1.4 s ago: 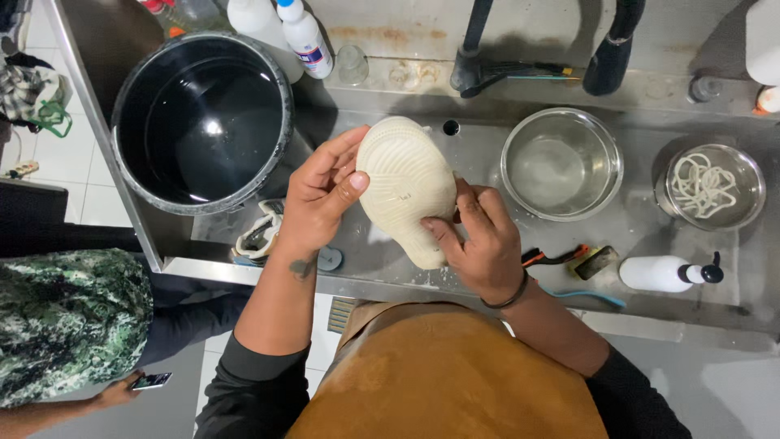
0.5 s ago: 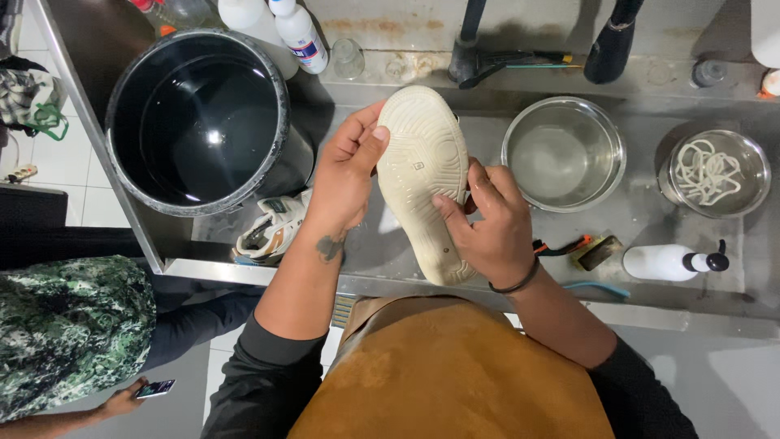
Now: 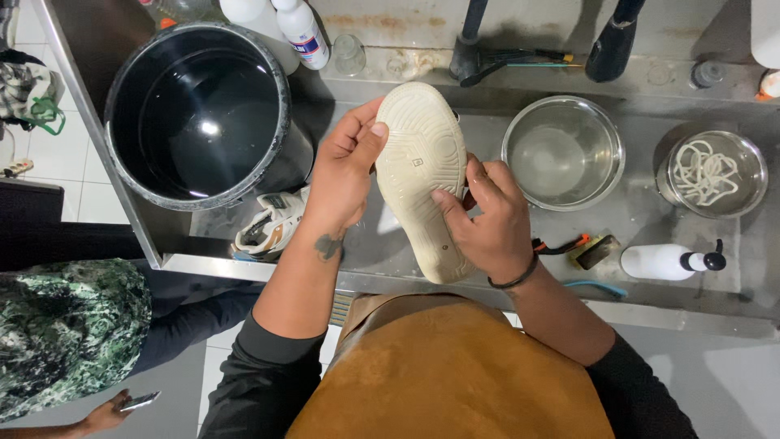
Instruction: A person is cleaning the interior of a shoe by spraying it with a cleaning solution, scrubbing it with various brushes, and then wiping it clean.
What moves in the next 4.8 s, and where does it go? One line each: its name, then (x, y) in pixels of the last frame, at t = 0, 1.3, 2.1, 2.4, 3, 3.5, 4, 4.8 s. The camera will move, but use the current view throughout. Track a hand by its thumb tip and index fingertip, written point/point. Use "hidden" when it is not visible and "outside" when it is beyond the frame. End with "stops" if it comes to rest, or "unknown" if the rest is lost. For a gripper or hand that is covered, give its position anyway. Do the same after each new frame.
white sneaker with tan and black trim: (423, 180) (416, 171) (428, 174) (421, 190) (382, 223) (400, 193) (392, 184) (393, 201)
orange brush with black grip: hidden hidden (494, 258) (494, 258) (491, 247) (492, 246) (495, 247) (551, 161)
left hand: (384, 125)/(386, 100) (366, 101)/(370, 90) (427, 139)/(386, 89) (409, 166)/(375, 133) (380, 239)/(363, 211) (392, 235)/(390, 209) (379, 220)/(368, 195) (385, 244)/(379, 211)
right hand: (438, 189)/(460, 157) (454, 166)/(452, 151) (469, 174)/(458, 145) (466, 212)/(462, 174) (495, 261)/(494, 251) (500, 265)/(502, 246) (496, 253)/(501, 248) (552, 168)/(563, 159)

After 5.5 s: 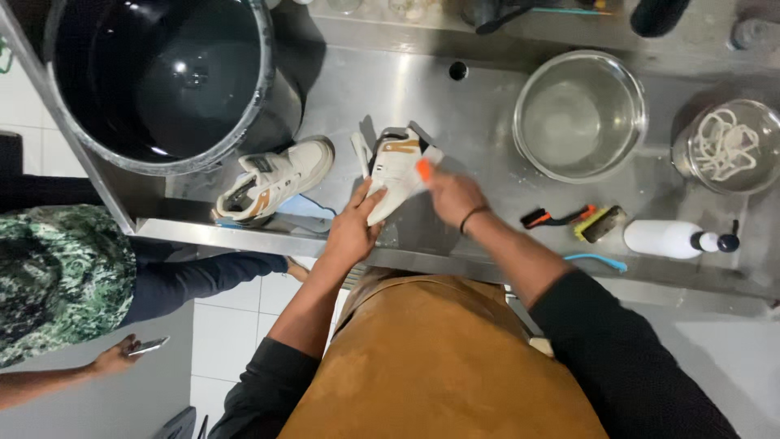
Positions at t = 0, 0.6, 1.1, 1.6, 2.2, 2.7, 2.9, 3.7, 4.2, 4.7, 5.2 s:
white sneaker with tan and black trim: (395, 173) (404, 169) (403, 165) (402, 166) (395, 165) (406, 161) (408, 159) (412, 159) (413, 159) (409, 150) (412, 170)
orange brush with black grip: (434, 178) (437, 195) (433, 190) (430, 188) (571, 127) (454, 139) (444, 166) (441, 173) (458, 156) (578, 138) (515, 157)
left hand: (380, 224)/(386, 190) (378, 220)/(393, 186) (369, 214)/(388, 184) (369, 219)/(387, 190) (375, 221)/(374, 183) (384, 219)/(400, 180) (395, 222)/(411, 180) (398, 227)/(409, 184) (393, 229)/(406, 180) (423, 195)/(405, 136) (425, 206)/(443, 148)
right hand: (431, 186)/(427, 189) (433, 200)/(426, 186) (432, 195)/(430, 207) (424, 196)/(422, 197) (575, 125)/(582, 117) (455, 142)/(456, 128) (441, 168)/(440, 172) (437, 172)/(433, 186) (455, 161)/(457, 146) (576, 151)/(589, 131) (515, 158)/(507, 153)

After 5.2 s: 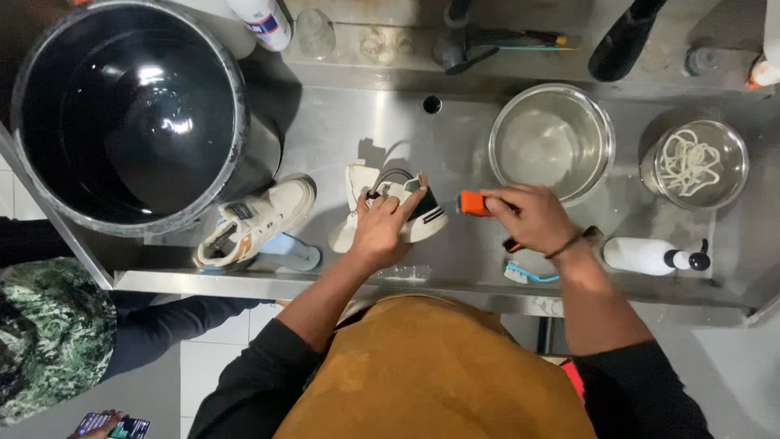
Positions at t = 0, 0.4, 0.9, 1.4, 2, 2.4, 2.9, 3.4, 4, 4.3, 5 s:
white sneaker with tan and black trim: (392, 211) (382, 230) (369, 229) (380, 205) (379, 212) (381, 209) (391, 211) (382, 223) (362, 242) (349, 244) (401, 205)
orange brush with black grip: (490, 206) (496, 193) (485, 225) (481, 245) (567, 170) (546, 167) (461, 226) (471, 227) (437, 248) (425, 252) (557, 187)
left hand: (408, 246)/(422, 189) (401, 258)/(409, 204) (396, 258)/(419, 207) (398, 245)/(419, 203) (399, 252)/(386, 206) (393, 248)/(370, 203) (404, 248)/(402, 204) (390, 258)/(375, 223) (373, 278)/(353, 240) (354, 281)/(332, 245) (404, 241)/(390, 198)
right hand: (491, 201)/(484, 195) (495, 173)/(514, 197) (490, 200)/(504, 226) (477, 228)/(502, 246) (549, 161)/(561, 178) (551, 165)/(553, 173) (460, 205)/(474, 230) (473, 205)/(487, 232) (445, 227)/(451, 252) (429, 231)/(442, 256) (548, 175)/(560, 183)

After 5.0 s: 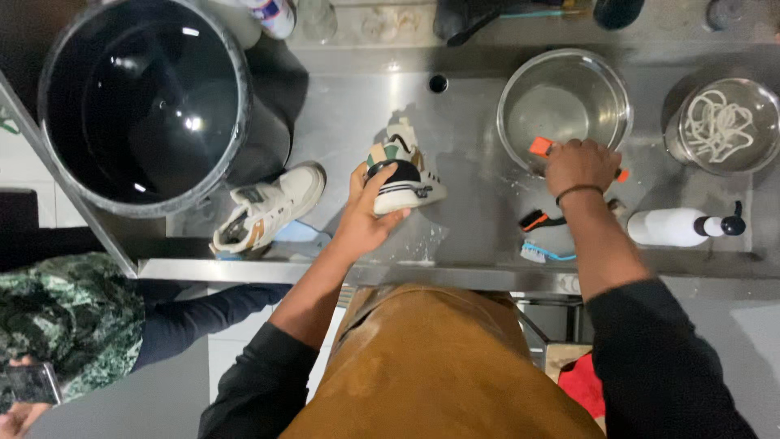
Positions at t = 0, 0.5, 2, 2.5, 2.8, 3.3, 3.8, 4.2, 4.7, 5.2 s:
white sneaker with tan and black trim: (403, 174) (386, 170) (374, 199) (380, 204) (375, 199) (374, 189) (376, 185) (396, 175) (384, 186) (401, 189)
orange brush with black grip: (570, 157) (429, 206) (418, 222) (461, 192) (457, 190) (452, 185) (566, 139) (514, 183) (443, 195) (468, 184)
left hand: (408, 212)/(392, 167) (391, 208)/(370, 170) (379, 226)/(335, 184) (380, 235)/(341, 201) (354, 235)/(325, 202) (349, 226)/(323, 203) (402, 220)/(393, 170) (430, 202)/(428, 169) (421, 216)/(412, 189) (415, 213)/(395, 186)
right hand: (559, 144)/(574, 154) (434, 183)/(436, 212) (417, 203)/(426, 215) (460, 179)/(472, 196) (457, 170)/(464, 191) (456, 181)/(461, 188) (555, 123)/(568, 142) (524, 163)/(527, 195) (448, 170)/(461, 199) (479, 160)/(483, 192)

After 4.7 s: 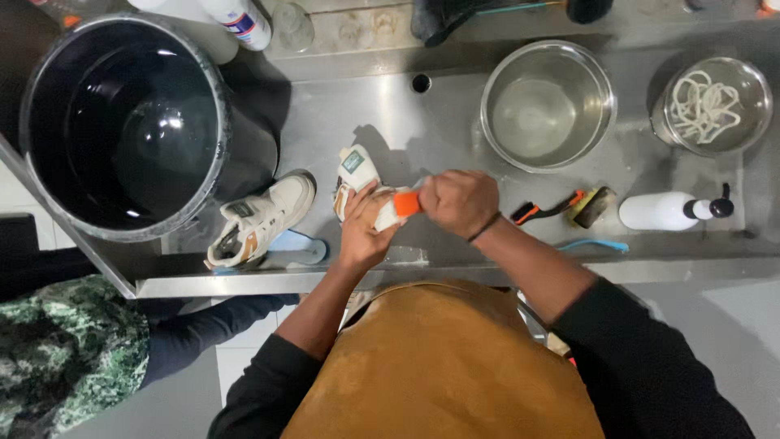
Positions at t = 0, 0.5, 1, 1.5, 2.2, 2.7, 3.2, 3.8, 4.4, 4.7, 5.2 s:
white sneaker with tan and black trim: (368, 195) (385, 197) (355, 134) (364, 128) (408, 114) (418, 116) (377, 152) (392, 156) (388, 208) (367, 171) (361, 166)
orange brush with black grip: (427, 200) (453, 182) (476, 216) (498, 234) stops
left hand: (408, 222)/(396, 195) (400, 220)/(379, 194) (297, 126)/(279, 114) (341, 115)/(297, 100) (404, 111)/(389, 73) (413, 119)/(413, 67) (354, 152)/(336, 130) (350, 233)/(371, 223) (367, 221)/(334, 214) (379, 209)/(366, 207) (386, 212)/(363, 201)
right hand: (428, 176)/(444, 203) (461, 161)/(468, 192) (476, 223)/(483, 231) (479, 183)/(479, 184) (553, 74)/(552, 72) (480, 118)/(476, 121) (548, 166)/(538, 173) (500, 176)/(499, 168) (462, 225)/(459, 213) (538, 211)/(536, 192) (665, 208)/(731, 196)

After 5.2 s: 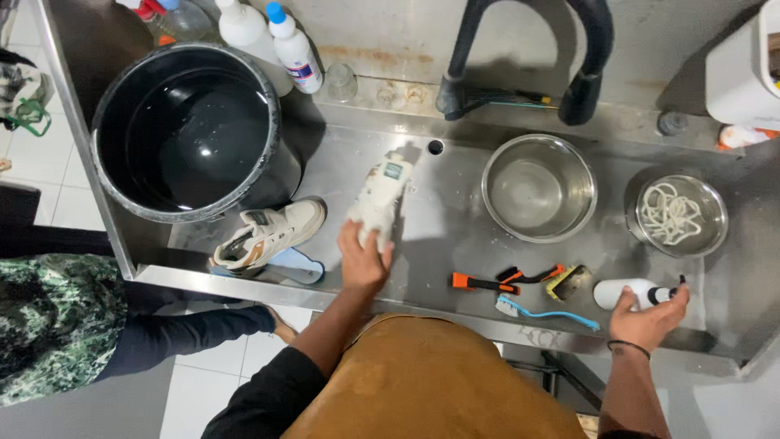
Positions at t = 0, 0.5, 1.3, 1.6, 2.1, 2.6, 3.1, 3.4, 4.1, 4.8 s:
white sneaker with tan and black trim: (379, 201) (395, 211) (393, 226) (397, 223) (398, 217) (395, 219) (395, 223) (394, 223) (395, 221) (394, 208)
white bottle with black pump: (633, 295) (633, 295) (633, 295) (633, 295) (633, 295) (633, 295) (633, 295) (630, 293) (557, 251) (438, 244)
left hand: (392, 244)/(374, 231) (397, 255)/(403, 251) (390, 250)/(385, 235) (396, 226)/(385, 230) (399, 240)/(389, 238) (399, 220)/(383, 228) (393, 220)/(389, 208) (387, 219)/(389, 199) (397, 221)/(382, 211) (395, 207)/(393, 194)
right hand: (632, 289)/(684, 287) (425, 215)/(458, 194) (409, 240)/(410, 228) (408, 237)/(413, 233) (415, 240)/(416, 239) (440, 286)/(447, 284) (622, 272)/(686, 270) (637, 293)/(680, 285) (604, 254)/(674, 240) (416, 214)/(421, 189)

